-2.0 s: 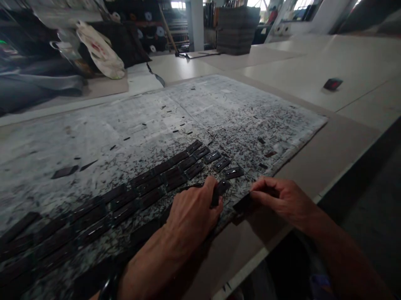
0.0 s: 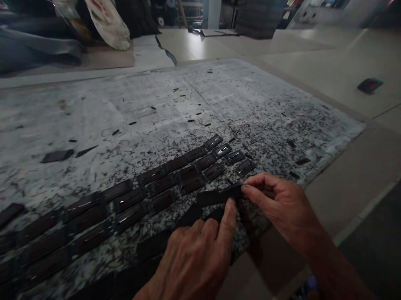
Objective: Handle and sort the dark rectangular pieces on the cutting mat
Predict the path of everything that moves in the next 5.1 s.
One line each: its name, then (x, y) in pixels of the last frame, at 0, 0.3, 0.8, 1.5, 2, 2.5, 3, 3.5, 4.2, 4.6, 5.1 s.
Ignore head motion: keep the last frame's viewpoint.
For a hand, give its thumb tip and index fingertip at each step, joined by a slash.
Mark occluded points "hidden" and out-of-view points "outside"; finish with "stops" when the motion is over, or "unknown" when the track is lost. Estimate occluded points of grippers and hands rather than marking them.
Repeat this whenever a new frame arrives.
left hand: (210, 244)/(234, 203) (207, 242)/(230, 202) (206, 240)/(227, 199) (200, 244)/(226, 201) (201, 243)/(225, 200) (203, 246)/(227, 208) (200, 246)/(225, 207) (209, 234)/(228, 209) (207, 236)/(227, 210) (208, 239)/(225, 210) (205, 235)/(226, 202)
right hand: (244, 187)/(242, 191) (244, 186)/(242, 190) (245, 187)/(243, 191) (253, 186)/(247, 183) (251, 204)/(236, 191) (234, 191)/(237, 193) (233, 190)/(237, 194) (230, 192)/(237, 195) (229, 191)/(237, 192) (230, 187)/(238, 189) (237, 191)/(238, 190)

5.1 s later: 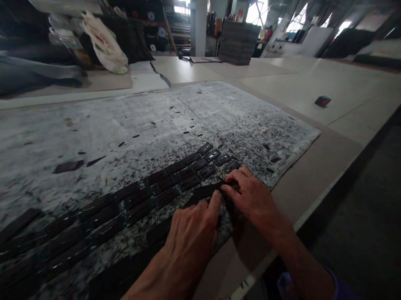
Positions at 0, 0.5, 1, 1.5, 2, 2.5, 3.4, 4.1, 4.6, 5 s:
dark rectangular piece: (221, 186) (223, 186) (222, 187) (220, 187) (226, 199) (235, 217) (235, 217) hidden hidden hidden
stack of dark rectangular pieces: hidden hidden hidden hidden (200, 217) (191, 230) (186, 245) (225, 268) (211, 289) (184, 242)
left hand: (203, 221)/(218, 196) (199, 222)/(217, 193) (200, 222)/(217, 192) (201, 220)/(217, 193) (208, 210)/(221, 201) (214, 216)/(217, 207) (211, 240)/(210, 225) (278, 276)/(248, 239) outside/(237, 232) (214, 235)/(212, 208)
right hand: (226, 185)/(227, 185) (237, 183)/(227, 182) (256, 186)/(248, 187) (230, 197)/(221, 187) (242, 196)/(230, 198) (248, 196)/(240, 186) (236, 213)/(224, 214) (233, 206)/(224, 209) (242, 238)/(226, 231) outside/(190, 259)

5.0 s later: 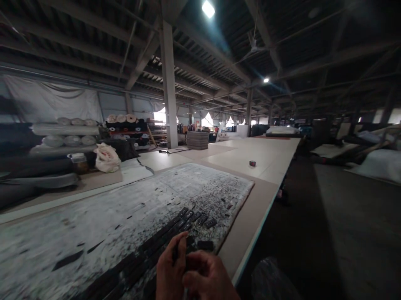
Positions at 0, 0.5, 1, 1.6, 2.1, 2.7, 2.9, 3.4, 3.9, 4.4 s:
dark rectangular piece: hidden hidden hidden (226, 228) (213, 223) stops
stack of dark rectangular pieces: (176, 253) (181, 248) (186, 244) (203, 244) hidden hidden hidden hidden hidden hidden
right hand: (183, 273)/(180, 267) (191, 258)/(192, 256) (199, 243)/(200, 242) (227, 225)/(227, 226) (215, 219)/(213, 217) stops

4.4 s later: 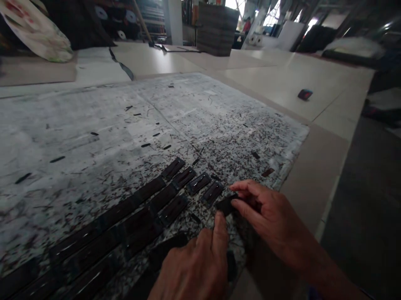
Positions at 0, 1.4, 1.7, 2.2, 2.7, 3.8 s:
dark rectangular piece: hidden hidden (230, 218) (224, 218) (223, 201) (212, 196)
stack of dark rectangular pieces: hidden hidden (202, 241) (196, 234) hidden hidden
left hand: (203, 265)/(226, 214) (213, 263)/(232, 243) (211, 230)/(220, 203) (204, 224)/(213, 200) (194, 259)/(219, 215) (197, 245)/(212, 201)
right hand: (236, 199)/(229, 191) (239, 228)/(223, 210) (249, 230)/(235, 211) (232, 222)/(234, 228) (225, 193)/(219, 199) (219, 187)/(216, 192)

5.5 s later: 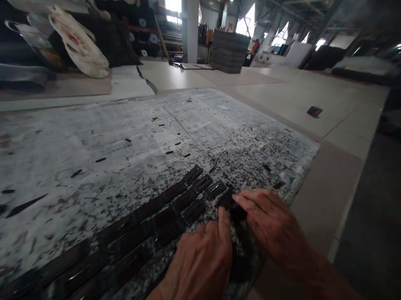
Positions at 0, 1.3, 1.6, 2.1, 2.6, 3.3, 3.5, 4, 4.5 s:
dark rectangular piece: hidden hidden (237, 233) (227, 193) (221, 192) (214, 191) (212, 192) (212, 191) (215, 189)
right hand: (245, 210)/(232, 198) (225, 254)/(229, 242) (238, 238)/(237, 230) (236, 190)/(232, 188) unknown

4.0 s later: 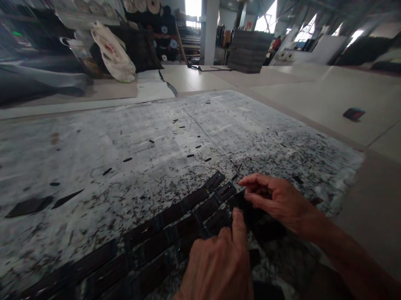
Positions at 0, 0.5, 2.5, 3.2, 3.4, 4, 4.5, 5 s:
dark rectangular piece: (237, 201) (238, 199) (237, 201) (239, 193) stops
left hand: (237, 263)/(238, 209) (229, 263)/(236, 211) (248, 284)/(254, 256) unknown
right hand: (246, 195)/(238, 188) (251, 193)/(252, 196) (246, 225)/(233, 206) (250, 229)/(239, 212) unknown

